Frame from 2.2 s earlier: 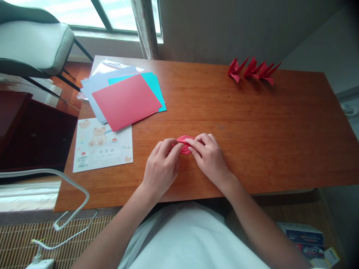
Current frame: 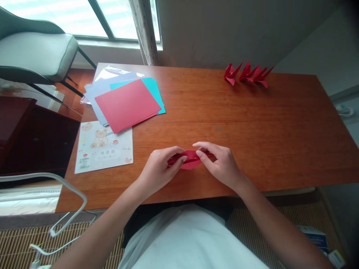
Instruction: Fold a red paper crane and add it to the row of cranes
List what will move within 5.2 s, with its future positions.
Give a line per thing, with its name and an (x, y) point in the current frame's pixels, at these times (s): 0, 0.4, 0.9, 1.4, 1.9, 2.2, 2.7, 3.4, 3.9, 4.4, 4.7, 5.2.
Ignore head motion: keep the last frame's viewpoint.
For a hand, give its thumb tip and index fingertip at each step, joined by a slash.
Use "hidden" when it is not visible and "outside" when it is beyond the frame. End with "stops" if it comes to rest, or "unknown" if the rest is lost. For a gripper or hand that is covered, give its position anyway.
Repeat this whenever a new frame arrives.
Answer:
partly folded red origami paper: (190, 158) (190, 148) (188, 147) (192, 146) stops
left hand: (185, 157)/(186, 160) (180, 157)/(188, 151) (184, 161)/(192, 156) (187, 157)/(191, 155) (187, 158)/(192, 155) (188, 155)/(191, 154) (188, 152)/(188, 154) stops
right hand: (199, 152)/(193, 149) (199, 142)/(195, 144) (197, 155)/(190, 150) (199, 157)/(193, 156) (199, 156)/(193, 156) (197, 154)/(194, 156) (198, 150)/(197, 153) (197, 148)/(197, 152) (198, 150)/(196, 151) (200, 150)/(197, 146) (199, 150)/(195, 146) (203, 151)/(196, 144)

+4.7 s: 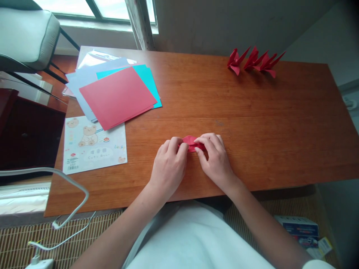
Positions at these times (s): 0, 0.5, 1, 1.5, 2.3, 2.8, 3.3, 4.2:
partly folded red origami paper: (191, 143) (192, 144) (187, 148) (195, 143) (192, 136) (191, 135) stops
left hand: (182, 151)/(187, 151) (185, 149)/(187, 151) (177, 151)/(183, 151) (195, 162)/(196, 153) (185, 145)/(190, 141) (187, 142)/(189, 142) (188, 139)/(187, 140) (187, 137)/(185, 140)
right hand: (199, 147)/(194, 143) (203, 149)/(195, 141) (187, 140)/(187, 142) (202, 145)/(198, 145) (197, 143)/(194, 143) (198, 142)/(194, 143) (195, 137)/(195, 140) (196, 137)/(196, 140)

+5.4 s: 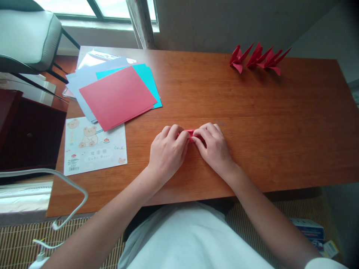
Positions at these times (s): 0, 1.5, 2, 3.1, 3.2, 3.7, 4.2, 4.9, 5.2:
partly folded red origami paper: (191, 134) (187, 139) (187, 126) (185, 120) (185, 120) (181, 116) (185, 121) (189, 124) (188, 123)
left hand: (186, 139)/(186, 140) (181, 144)/(175, 142) (191, 134)/(185, 133) (190, 131)/(186, 131) (191, 130)/(188, 130) (188, 127)/(186, 127) (190, 128)/(187, 128) (190, 131)/(182, 129) (184, 132)/(186, 130)
right hand: (193, 137)/(193, 139) (192, 142)/(195, 139) (189, 135)/(191, 128) (196, 128)/(192, 128) (195, 129)/(189, 128) (189, 133)/(181, 128) (188, 132)/(190, 129) (194, 126)/(196, 125) (193, 129)/(194, 128)

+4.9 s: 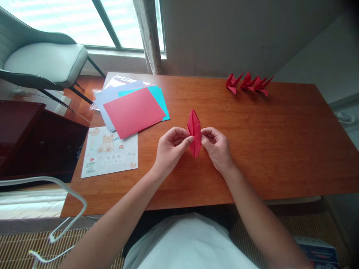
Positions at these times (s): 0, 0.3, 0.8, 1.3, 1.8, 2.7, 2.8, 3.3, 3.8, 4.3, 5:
partly folded red origami paper: (195, 134) (193, 133) (192, 131) (192, 133) (193, 131) (193, 134) (194, 135) (199, 144) (200, 141) (203, 139) (209, 134)
left hand: (195, 139)/(189, 137) (190, 140)/(192, 138) (194, 141)/(194, 140) (191, 140)/(193, 138) (192, 136)/(187, 133) (198, 139)/(195, 139) (199, 141)/(195, 142) (207, 156)/(202, 153) (206, 149)/(204, 151) (207, 152)/(203, 156) (205, 148)/(201, 149)
right hand: (199, 136)/(200, 135) (197, 138)/(198, 137) (197, 140)/(196, 141) (197, 140)/(196, 141) (198, 139)/(197, 138) (197, 138)/(197, 138) (197, 138)/(197, 139) (200, 137)/(200, 140) (202, 134)/(201, 135) (206, 132)/(206, 136) (214, 127)/(213, 131)

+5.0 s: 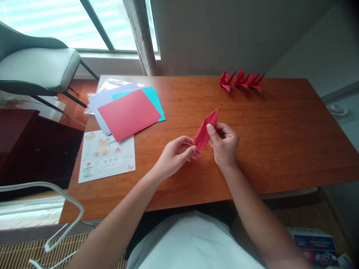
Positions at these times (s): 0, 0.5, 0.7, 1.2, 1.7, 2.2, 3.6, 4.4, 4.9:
partly folded red origami paper: (204, 133) (205, 132) (196, 138) (193, 141) (193, 139) (183, 136) (187, 146) (185, 141) (186, 143)
left hand: (200, 147)/(197, 148) (201, 147)/(197, 155) (200, 144)/(197, 148) (196, 143)/(195, 150) (193, 148)/(189, 147) (183, 134)/(183, 134) (189, 139)/(187, 140) (185, 135)/(183, 136) (188, 141)/(185, 137)
right hand: (209, 125)/(208, 129) (209, 125)/(208, 129) (200, 130)/(199, 134) (194, 137)/(194, 140) (199, 135)/(200, 133) (187, 146)/(187, 144) (188, 143)/(188, 146) (191, 145)/(186, 143) (195, 144)/(188, 144)

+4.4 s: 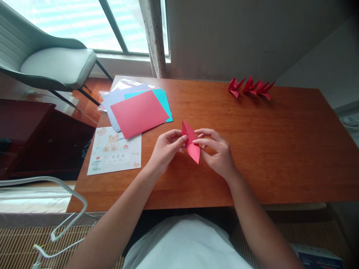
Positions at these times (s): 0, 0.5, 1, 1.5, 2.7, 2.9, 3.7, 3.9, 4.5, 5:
partly folded red origami paper: (191, 143) (193, 145) (196, 146) (193, 145) (189, 131) (196, 135) (201, 143) (204, 144) (201, 139) (200, 140)
left hand: (192, 137)/(190, 138) (195, 143)/(192, 139) (195, 147)/(196, 141) (193, 144)/(190, 140) (186, 135)/(175, 130) (192, 140)/(181, 136) (197, 143)/(197, 145) (201, 153)/(200, 145) (198, 143)/(198, 143) (197, 143)/(197, 145)
right hand: (197, 147)/(193, 145) (201, 146)/(195, 146) (198, 143)/(199, 142) (203, 146)/(197, 141) (204, 149)/(206, 129) (205, 141)/(212, 129) (206, 146)/(214, 140) (206, 147)/(216, 143) (202, 145)/(204, 141) (212, 140)/(218, 134)

